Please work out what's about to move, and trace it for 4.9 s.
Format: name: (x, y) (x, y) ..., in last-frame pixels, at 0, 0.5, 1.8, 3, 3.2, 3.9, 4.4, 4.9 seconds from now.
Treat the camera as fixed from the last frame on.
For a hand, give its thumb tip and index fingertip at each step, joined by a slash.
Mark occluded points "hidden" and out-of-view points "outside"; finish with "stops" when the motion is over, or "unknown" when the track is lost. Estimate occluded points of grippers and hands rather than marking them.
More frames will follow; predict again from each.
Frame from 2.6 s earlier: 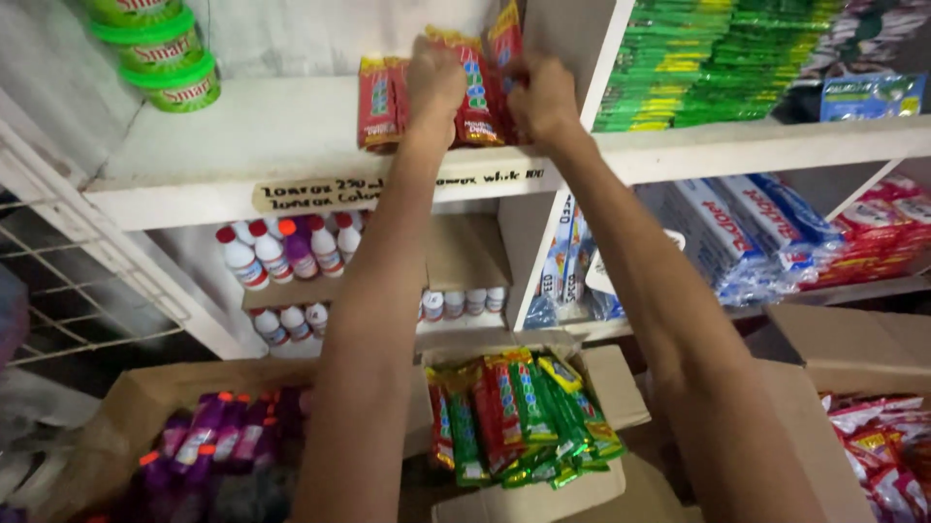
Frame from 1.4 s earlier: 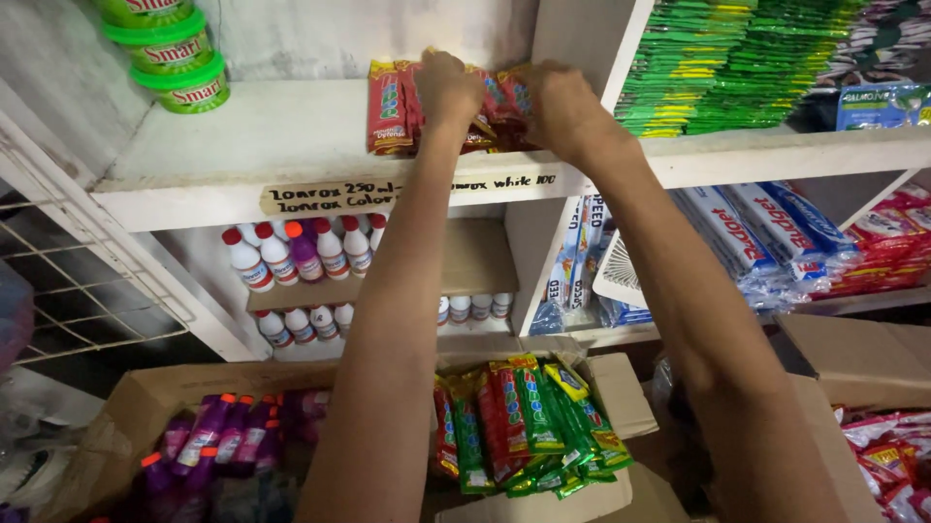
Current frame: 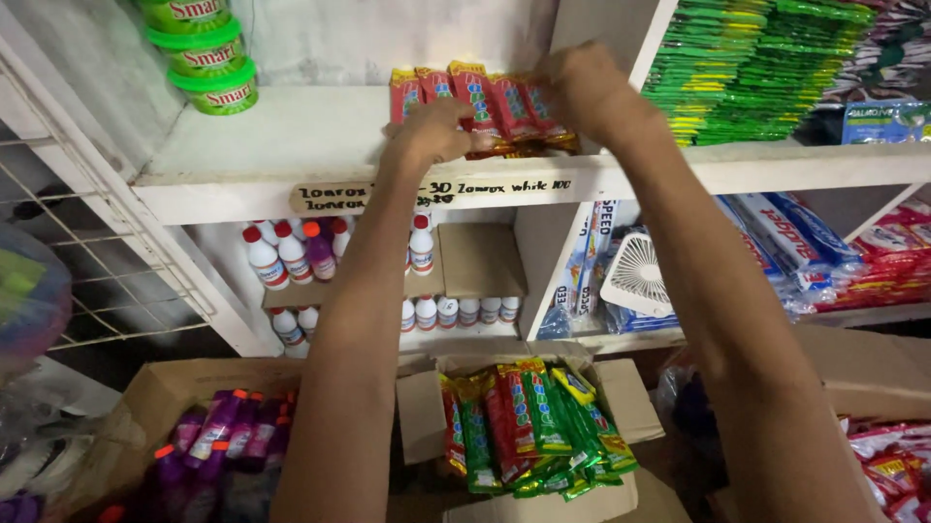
red Hapee toothpaste sachet: (452, 427) (452, 427) (452, 427) (452, 427) (452, 427) (467, 435) (469, 449) (493, 485)
left hand: (496, 143)/(472, 108) (415, 81)/(410, 84) (439, 233)/(438, 201) (480, 499)/(475, 451) (477, 496)/(471, 450) (473, 484)/(473, 452) (461, 475)/(469, 453) outside
right hand: (542, 101)/(526, 89) (526, 134)/(514, 111) (567, 332)/(561, 326) (529, 481)/(518, 458) (535, 472)/(530, 457) (504, 500)/(504, 467) (536, 476)/(529, 450) (509, 455)/(494, 455)

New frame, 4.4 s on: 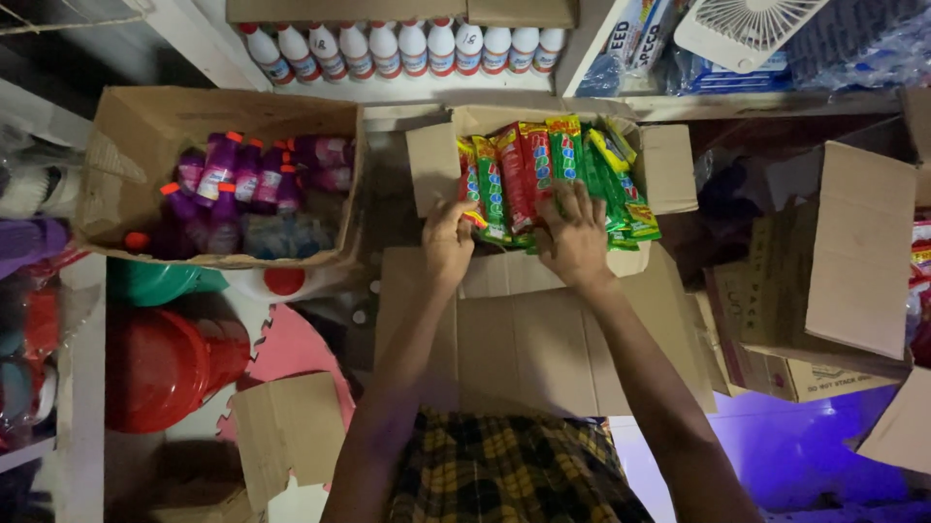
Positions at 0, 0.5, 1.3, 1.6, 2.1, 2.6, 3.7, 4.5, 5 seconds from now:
red Hapee toothpaste sachet: (468, 189) (491, 228) (481, 266) (477, 262) (486, 243) (476, 203) (500, 61) outside outside
red Hapee toothpaste sachet: (538, 164) (538, 164) (538, 164) (544, 164) (552, 178) (510, 199) (546, 31) outside outside
left hand: (461, 221)/(471, 201) (477, 280)/(483, 270) (478, 259)/(478, 244) (458, 244)/(472, 235) (479, 235)/(487, 225) (504, 229)/(494, 195) (524, 142)/(502, 89) outside outside
right hand: (540, 231)/(537, 205) (515, 206)/(499, 206) (520, 220)/(523, 188) (552, 225)/(528, 205) (575, 214)/(568, 184) (516, 302)/(513, 271) (547, 138)/(556, 102) outside outside

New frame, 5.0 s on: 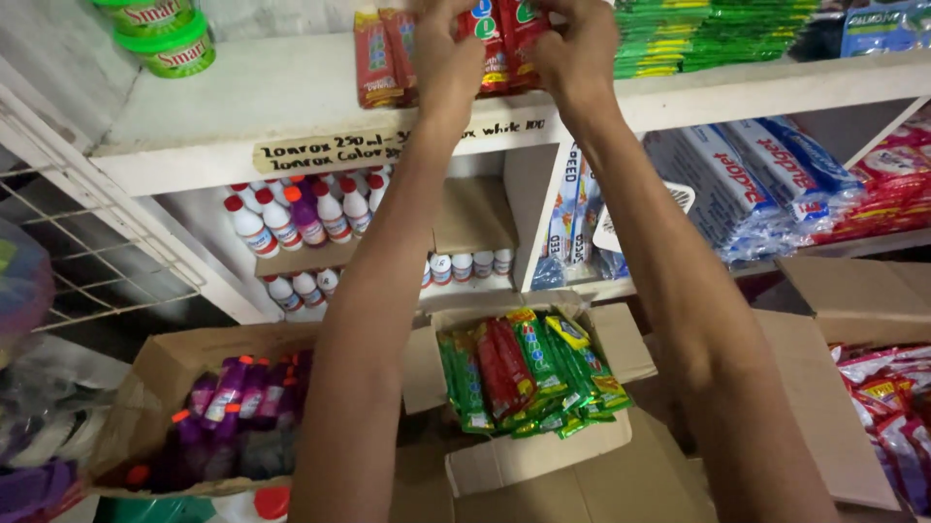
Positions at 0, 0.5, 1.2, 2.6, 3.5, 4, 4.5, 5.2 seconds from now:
stack of red toothpaste sachets: (396, 58) (396, 58) (396, 58) (409, 70) (407, 76) (406, 79) (409, 81) (413, 82)
red Hapee toothpaste sachet: (484, 32) (466, 19) (470, 33) (463, 55) (461, 59) stops
red Hapee toothpaste sachet: (524, 29) (505, 18) (506, 27) (496, 48) (499, 53) stops
left hand: (472, 53)/outside (479, 43)/(479, 16) (487, 95)/(485, 51) (386, 85)/(395, 76) (395, 102)/(396, 69) (391, 106)/(391, 81) (392, 110)/(373, 73) (390, 103)/(379, 81)
right hand: (547, 45)/outside (504, 55)/(513, 31) (528, 84)/(523, 63) (520, 86)/(505, 77) stops

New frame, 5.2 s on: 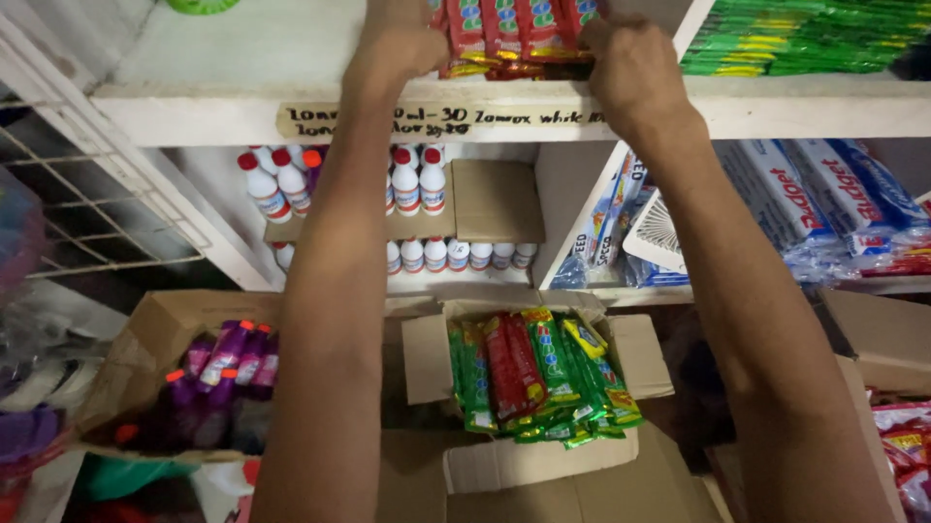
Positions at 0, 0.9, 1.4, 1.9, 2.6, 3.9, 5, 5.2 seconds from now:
left hand: (445, 58)/(434, 31) (447, 26)/outside (445, 54)/(449, 50) (480, 32)/(473, 27) (479, 232)/(479, 218) (520, 417)/(522, 378) (509, 423)/(512, 389) (521, 427)/(513, 392)
right hand: (600, 54)/(585, 39) (604, 50)/(584, 32) (604, 47)/(587, 33) (604, 48)/(587, 35) (590, 168)/(592, 163) (543, 415)/(537, 398) (528, 413)/(532, 402) (534, 407)/(533, 409)

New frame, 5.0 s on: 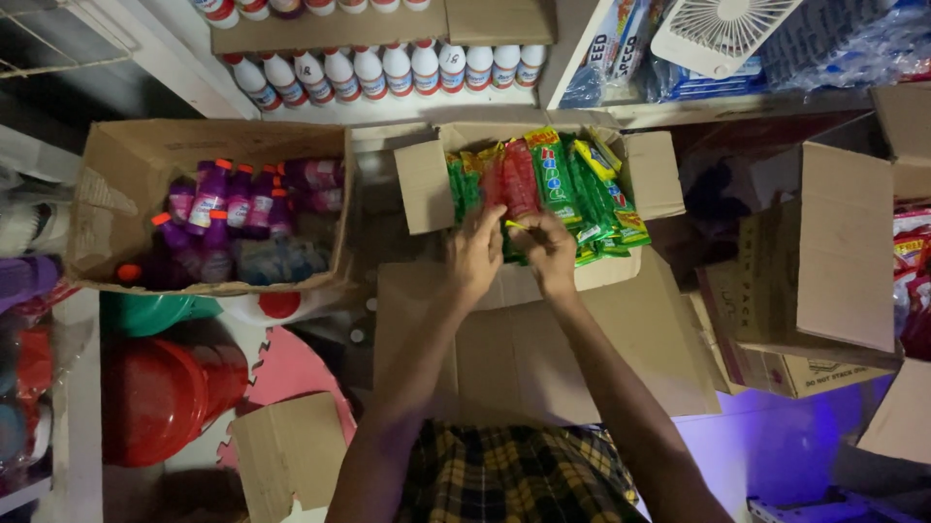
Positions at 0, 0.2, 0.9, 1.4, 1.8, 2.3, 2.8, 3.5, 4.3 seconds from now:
bunch of red toothpaste sachets: (512, 183) (510, 189) (500, 204) (507, 222) (504, 230) (495, 237) (493, 241) (494, 241) (498, 231)
left hand: (494, 243)/(498, 207) (507, 246)/(499, 211) (508, 243)/(499, 236) (502, 256)/(484, 238) (493, 264)/(481, 240) (498, 285)/(485, 254) (505, 289)/(487, 259) (503, 293)/(485, 250) (497, 284)/(492, 241)
right hand: (514, 233)/(519, 221) (521, 227)/(520, 229) (512, 264)/(518, 259) (533, 257)/(535, 244) (547, 261)/(550, 248) (502, 271)/(519, 248) (515, 267)/(523, 240) (536, 276)/(535, 253) (558, 209)/(543, 214)

